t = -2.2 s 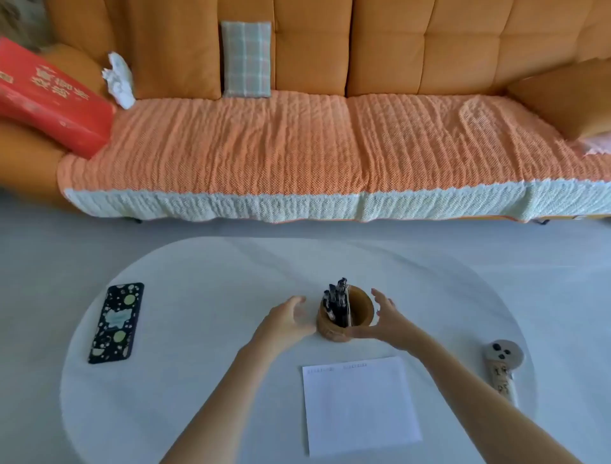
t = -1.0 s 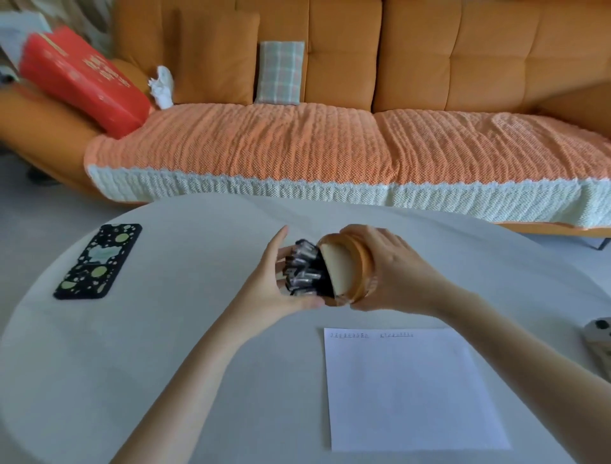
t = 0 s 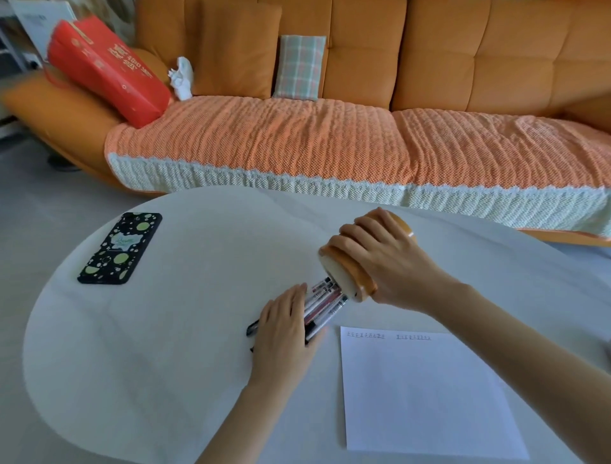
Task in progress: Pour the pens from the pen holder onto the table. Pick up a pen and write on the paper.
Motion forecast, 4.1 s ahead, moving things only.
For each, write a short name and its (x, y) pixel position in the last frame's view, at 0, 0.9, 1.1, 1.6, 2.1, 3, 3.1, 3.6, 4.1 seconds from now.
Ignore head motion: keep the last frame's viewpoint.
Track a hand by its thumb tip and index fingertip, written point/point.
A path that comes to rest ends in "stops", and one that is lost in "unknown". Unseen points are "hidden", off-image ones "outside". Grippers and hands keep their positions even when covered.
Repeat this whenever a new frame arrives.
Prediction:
bamboo pen holder: (363, 256) (403, 248) (395, 251) stops
bunch of gel pens: (307, 312) (296, 306) (292, 307) stops
clear gel pen with black grip: hidden hidden (323, 342) (338, 325) (355, 317) (394, 308) (397, 308) (443, 332) (432, 331)
white sheet of paper: (425, 392) (425, 392) (425, 392) (425, 392) (425, 392) (425, 392) (425, 392) (440, 403) (451, 383)
clear pen cap with black clip: hidden hidden (315, 379) hidden hidden hidden hidden (358, 382) hidden
left hand: (329, 325)/(304, 292) (331, 311)/(279, 274) (313, 294)/(271, 271) (353, 340)/(338, 329) (345, 333)/(344, 327) (382, 325)/(382, 344) (383, 325)/(386, 339) (397, 401)/(390, 342) (418, 403)/(396, 359)
right hand: (364, 280)/(335, 239) (391, 263)/(424, 218) (385, 265)/(417, 224) (440, 277)/(435, 277) (369, 322)/(360, 326) (381, 306)/(379, 327) (383, 305)/(378, 324) (423, 313)/(421, 320) (383, 308)/(403, 343)

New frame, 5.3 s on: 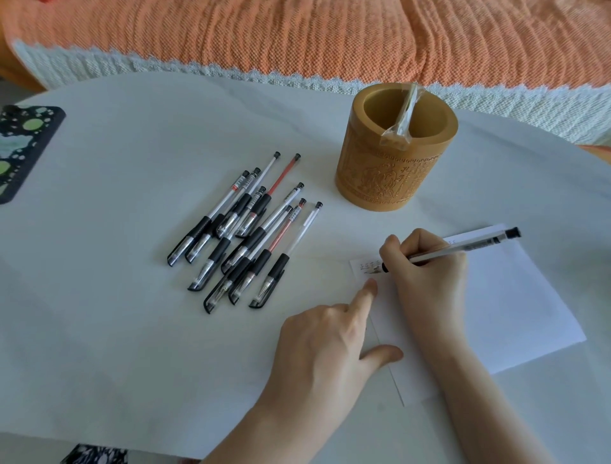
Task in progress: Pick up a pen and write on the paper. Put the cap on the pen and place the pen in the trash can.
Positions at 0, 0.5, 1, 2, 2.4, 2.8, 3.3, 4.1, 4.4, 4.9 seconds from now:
clear gel pen with black grip: (442, 252) (443, 250) (443, 251) (446, 251) (442, 251) (441, 251) (445, 251) (472, 249) (471, 245) (438, 257)
left hand: (406, 362)/(369, 299) (407, 357)/(369, 299) (408, 363)/(370, 299) (409, 366)/(369, 303) (408, 366)/(370, 302) (409, 368)/(367, 303) (412, 366)/(372, 300) (365, 297)/(373, 275) (380, 298)/(375, 230) (375, 294)/(379, 291)
right hand: (389, 240)/(404, 271) (389, 241)/(410, 271) (389, 240)/(409, 270) (390, 239)/(406, 271) (386, 246)/(408, 272) (385, 245)/(406, 272) (392, 247)/(415, 271) (418, 204)/(428, 242) (436, 216)/(419, 262) (423, 233)/(380, 266)

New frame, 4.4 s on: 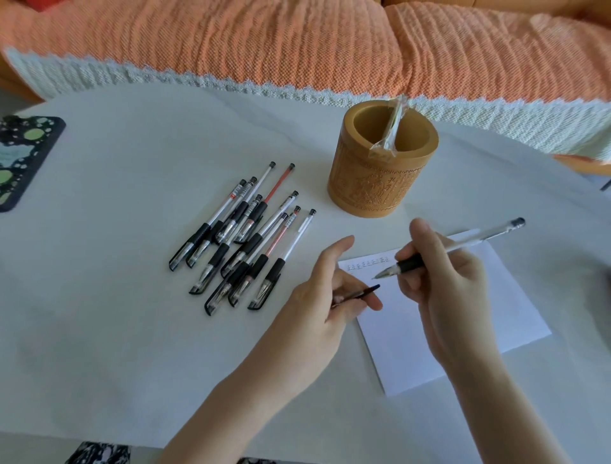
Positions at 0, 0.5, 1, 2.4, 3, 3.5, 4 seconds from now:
clear gel pen with black grip: (450, 249) (421, 260) (410, 262) (375, 227) stops
clear gel pen with black grip: (283, 259) (283, 259) (283, 259) (383, 247) (454, 244) (425, 247) (423, 251)
clear pen cap with black clip: (356, 296) (352, 288) (345, 287) (343, 242) stops
clear pen cap with black clip: (261, 296) (261, 296) (261, 296) hidden (339, 286) (358, 316) (360, 322)
left hand: (370, 298)/(365, 236) (366, 295)/(368, 291) (367, 284)/(362, 303) (363, 264)/(352, 271) (384, 292)/(358, 281) (391, 316)/(377, 285) (389, 315)/(375, 287)
right hand: (419, 223)/(404, 264) (408, 239)/(370, 269) (389, 245)/(387, 277) (384, 221)/(367, 247) (417, 230)/(432, 230) (369, 232)/(394, 275) (374, 239)/(391, 273)

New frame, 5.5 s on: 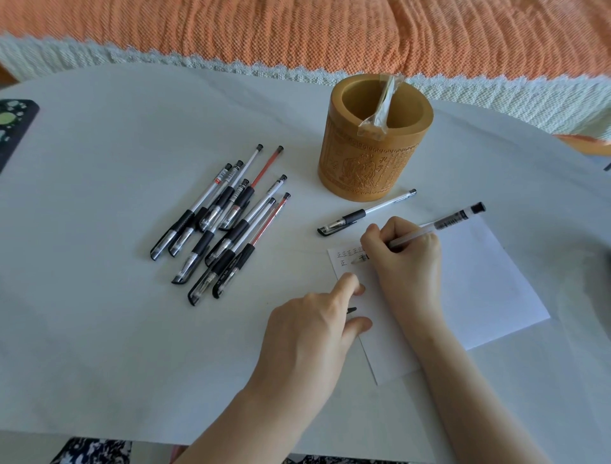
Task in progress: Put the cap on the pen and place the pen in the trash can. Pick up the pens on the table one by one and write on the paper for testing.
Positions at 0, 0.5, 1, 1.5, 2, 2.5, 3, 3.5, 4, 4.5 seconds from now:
clear gel pen with black grip: (417, 234) (435, 231) (454, 250) (467, 267) (446, 260) (526, 311) outside outside hidden hidden
clear pen cap with black clip: (350, 310) (350, 309) (355, 277) (376, 290) (364, 274) (460, 334) outside hidden hidden hidden
clear pen cap with black clip: (223, 284) (223, 284) (223, 284) (223, 284) (223, 284) (223, 284) (223, 284) (223, 284) (223, 284) (261, 276)
left hand: (377, 302)/(363, 276) (379, 304)/(367, 277) (366, 275)/(365, 250) (393, 294)/(389, 263) (391, 282)/(387, 286) (516, 348)/(475, 355) outside outside (388, 293)/(399, 286) (248, 258)/(256, 240)
right hand: (369, 231)/(395, 257) (381, 210)/(397, 254) (418, 224)/(449, 256) (431, 240)/(469, 271) (432, 244)/(423, 271) (488, 291)/(474, 320) outside outside (503, 327)/(478, 326) (360, 281)/(348, 288)

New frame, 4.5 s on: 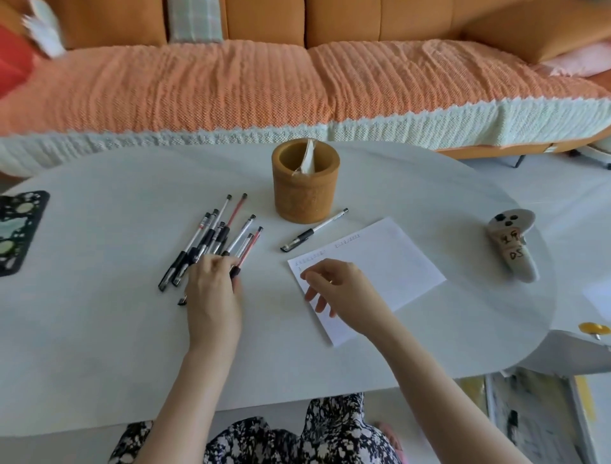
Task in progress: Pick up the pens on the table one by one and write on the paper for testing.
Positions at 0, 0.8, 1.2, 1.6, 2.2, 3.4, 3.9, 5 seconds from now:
gel pen with red refill: (239, 266) (320, 237) (330, 247) (351, 234) (345, 232) (341, 238) stops
clear pen cap with black clip: (243, 283) (291, 258) (295, 269) (284, 269) (301, 293) stops
left hand: (233, 277)/(236, 263) (305, 254)/(303, 258) (314, 253)/(317, 272) (324, 264)/(311, 269) (330, 298)/(321, 263) (332, 300)/(321, 268) (332, 300)/(321, 267) (331, 301)/(318, 273)
right hand: (311, 275)/(305, 283) (310, 232)/(307, 247) (322, 236)/(317, 254) (336, 225)/(343, 242) (296, 231)/(319, 248) (312, 243)/(324, 258) (314, 242)/(328, 256) (314, 243)/(329, 255)

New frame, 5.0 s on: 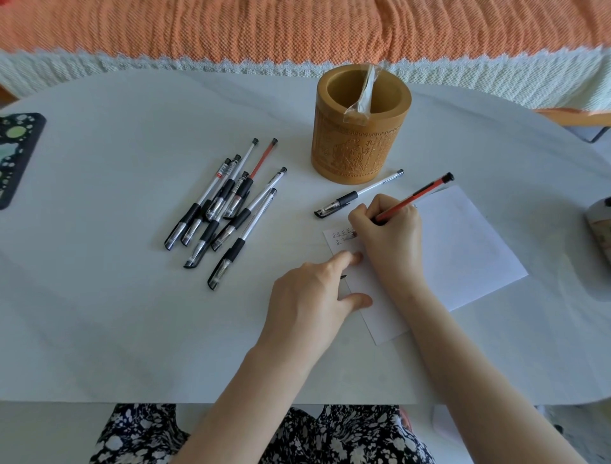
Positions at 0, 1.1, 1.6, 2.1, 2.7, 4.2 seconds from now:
gel pen with red refill: (400, 207) (401, 206) (402, 206) (400, 206) (442, 205) (387, 226)
clear pen cap with black clip: (342, 277) (341, 277) (341, 277) (342, 277) (320, 248) (334, 250)
left hand: (375, 287)/(361, 249) (376, 290)/(360, 256) (376, 291)/(360, 257) (378, 289)/(360, 256) (340, 255)/(341, 235) (353, 244)/(350, 265)
right hand: (358, 211)/(379, 228) (358, 216)/(374, 231) (359, 217)/(377, 230) (357, 215)/(374, 231) (407, 178)/(394, 207) (363, 225)/(355, 238)

